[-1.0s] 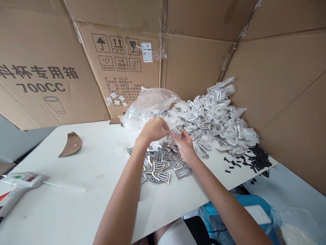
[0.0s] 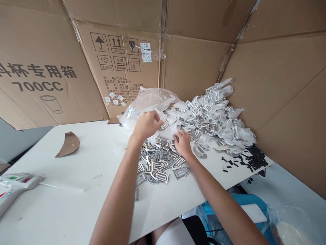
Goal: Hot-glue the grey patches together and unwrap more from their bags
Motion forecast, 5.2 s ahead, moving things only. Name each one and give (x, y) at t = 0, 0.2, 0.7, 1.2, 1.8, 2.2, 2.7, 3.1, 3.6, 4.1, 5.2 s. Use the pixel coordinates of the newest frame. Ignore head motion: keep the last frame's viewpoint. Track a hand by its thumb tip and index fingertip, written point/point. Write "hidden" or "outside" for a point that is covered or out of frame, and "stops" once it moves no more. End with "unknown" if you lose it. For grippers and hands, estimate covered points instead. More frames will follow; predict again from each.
grey arch-shaped patch: hidden hidden (179, 128) (176, 130) (177, 134) (177, 135) (175, 135) (173, 130) (173, 130) hidden hidden
grey arch-shaped patch: hidden hidden hidden hidden hidden hidden hidden hidden hidden (186, 126) (180, 131)
bunch of small translucent bags: (159, 133) (162, 131) (162, 131) (161, 134) (162, 138) (162, 140) (162, 136) (164, 128) (166, 127) (162, 127) (166, 137)
left hand: (160, 122)/(159, 124) (158, 122)/(158, 123) (156, 123)/(162, 127) (161, 127)/(167, 126) (162, 128)/(170, 132) (171, 130)/(173, 133) (168, 125)/(170, 128) (169, 116)/(170, 119) (172, 115)/(170, 118) (162, 113)/(163, 116) (175, 124)/(175, 128)
right hand: (176, 138)/(173, 137) (177, 138)/(175, 132) (181, 130)/(185, 127) (182, 128)/(183, 131) (181, 128)/(178, 128) (181, 128)/(178, 129) (183, 132)/(183, 134) (183, 138)/(183, 133) (186, 135)/(186, 129) (187, 128)/(191, 125) (177, 134)/(181, 129)

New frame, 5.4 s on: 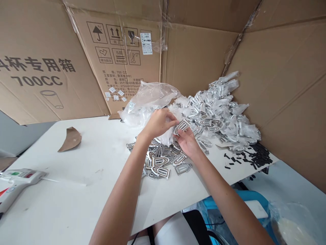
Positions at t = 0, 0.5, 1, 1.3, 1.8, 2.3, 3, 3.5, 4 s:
grey arch-shaped patch: (181, 127) (180, 125) (176, 115) (173, 116) (172, 114) hidden hidden hidden hidden
grey arch-shaped patch: hidden hidden hidden hidden hidden hidden (189, 133) (189, 133) (185, 126)
bunch of small translucent bags: (167, 134) (167, 134) (163, 132) (162, 130) (165, 130) (165, 130) (166, 126) (166, 122) (170, 124)
left hand: (179, 122)/(178, 125) (175, 120)/(176, 123) (169, 115)/(171, 118) (167, 115)/(169, 118) (167, 117)/(167, 119) (166, 117)/(166, 120) (161, 111)/(157, 113) (153, 114)/(162, 116) (168, 123)/(170, 119)
right hand: (178, 130)/(182, 124) (182, 128)/(181, 127) (165, 140)/(169, 140) (170, 139)/(172, 142) (183, 131)/(183, 133) (188, 131)/(185, 133) (185, 130)/(187, 134) (198, 122)/(191, 130) (183, 128)/(186, 127)

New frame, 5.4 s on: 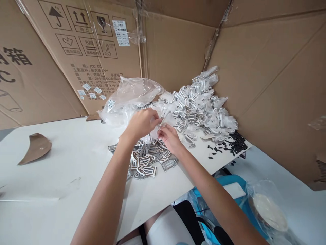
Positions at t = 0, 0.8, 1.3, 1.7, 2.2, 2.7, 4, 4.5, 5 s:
grey arch-shaped patch: hidden hidden hidden (167, 130) (164, 129) (163, 124) (172, 131) (172, 129) (172, 125)
bunch of small translucent bags: (152, 132) (155, 127) (155, 126) (155, 134) (152, 135) (151, 133) (158, 120) (165, 119) (161, 136)
left hand: (160, 120)/(157, 123) (159, 116)/(158, 119) (159, 115)/(157, 118) (163, 121)/(160, 125) (164, 120)/(159, 126) (164, 119)/(157, 124) (157, 108)/(156, 110) (158, 118)/(164, 122) (177, 131)/(167, 131)
right hand: (160, 128)/(163, 129) (183, 133)/(185, 128) (187, 132)/(183, 128) (166, 135)/(165, 129) (165, 132)/(166, 128) (167, 131)/(170, 130) (173, 134)/(174, 127) (173, 129)/(176, 124) (173, 129)/(177, 128)

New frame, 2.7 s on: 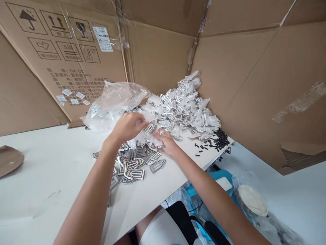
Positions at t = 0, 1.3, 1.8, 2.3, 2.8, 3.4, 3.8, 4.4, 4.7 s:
grey arch-shaped patch: (150, 127) (159, 134) (159, 132) (159, 128) (156, 125) (157, 129) (158, 130) (156, 135) hidden
bunch of small translucent bags: (138, 137) (144, 124) (151, 122) (148, 140) (149, 130) (148, 135) (148, 136) (150, 125) (150, 119)
left hand: (149, 123)/(143, 128) (142, 112)/(142, 114) (144, 121)/(150, 126) (162, 134)/(153, 135) (152, 126)/(152, 126) (152, 127)/(150, 130) (154, 129)/(151, 130) (148, 119)/(146, 124) (141, 112)/(143, 115)
right hand: (154, 134)/(158, 133) (160, 136)/(160, 130) (160, 132)/(163, 126) (160, 131)/(165, 131) (158, 134)/(163, 131) (157, 135)/(160, 129) (158, 134)/(163, 131) (163, 129)/(163, 130) (166, 132)/(166, 131)

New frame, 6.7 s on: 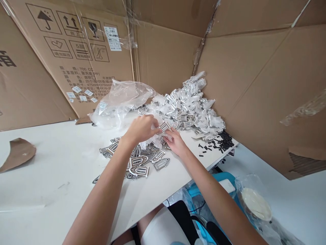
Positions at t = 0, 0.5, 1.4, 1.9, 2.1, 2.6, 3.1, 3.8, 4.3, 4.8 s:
grey arch-shaped patch: (164, 127) (163, 128) (156, 124) (156, 122) (150, 120) (152, 122) (153, 124) hidden hidden hidden
grey arch-shaped patch: hidden hidden hidden hidden hidden (176, 130) (175, 131) (174, 128) (169, 135) (171, 135)
bunch of small translucent bags: (149, 139) (148, 138) (145, 133) (148, 130) (144, 130) (143, 130) (143, 128) (148, 119) (158, 121) (163, 127)
left hand: (161, 129)/(157, 129) (158, 125)/(159, 129) (152, 121)/(151, 124) (149, 122)/(150, 125) (145, 120)/(145, 123) (145, 120)/(146, 123) (146, 120)/(145, 122) (138, 113)/(138, 113) (151, 119)/(158, 123) (167, 133)/(165, 134)
right hand: (165, 131)/(170, 131) (164, 133)/(168, 130) (176, 127)/(176, 129) (171, 133)/(173, 129) (171, 132)/(173, 128) (174, 132)/(176, 128) (175, 133)/(174, 131) (175, 125)/(175, 128) (166, 133)/(169, 132) (166, 136)/(168, 134)

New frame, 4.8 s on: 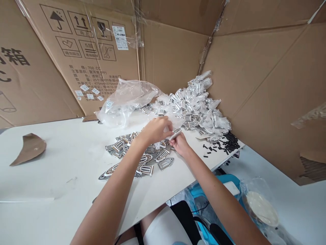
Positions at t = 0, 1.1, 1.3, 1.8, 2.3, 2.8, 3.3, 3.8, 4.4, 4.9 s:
grey arch-shaped patch: (175, 134) (174, 136) (176, 135) (174, 131) (177, 129) (174, 130) (172, 128) (170, 128) (169, 130) (162, 114)
bunch of small translucent bags: (168, 126) (172, 123) (175, 123) (171, 122) (168, 123) (166, 123) (166, 117) (169, 114) (169, 115) (155, 103)
left hand: (171, 132)/(170, 133) (166, 132)/(168, 134) (170, 133)/(170, 134) (166, 130)/(167, 132) (171, 131)/(169, 131) (169, 133)/(167, 132) (165, 128)/(164, 130) (164, 123)/(167, 125) (164, 125)/(164, 127) (154, 113)/(154, 115)
right hand: (170, 135)/(173, 133) (172, 128)/(175, 132) (173, 128)/(176, 131) (170, 133)/(173, 130) (170, 130)/(175, 134) (180, 122)/(173, 125) (179, 123)/(172, 125) (175, 124)/(173, 126) (173, 125)/(171, 127) (177, 126)/(176, 129)

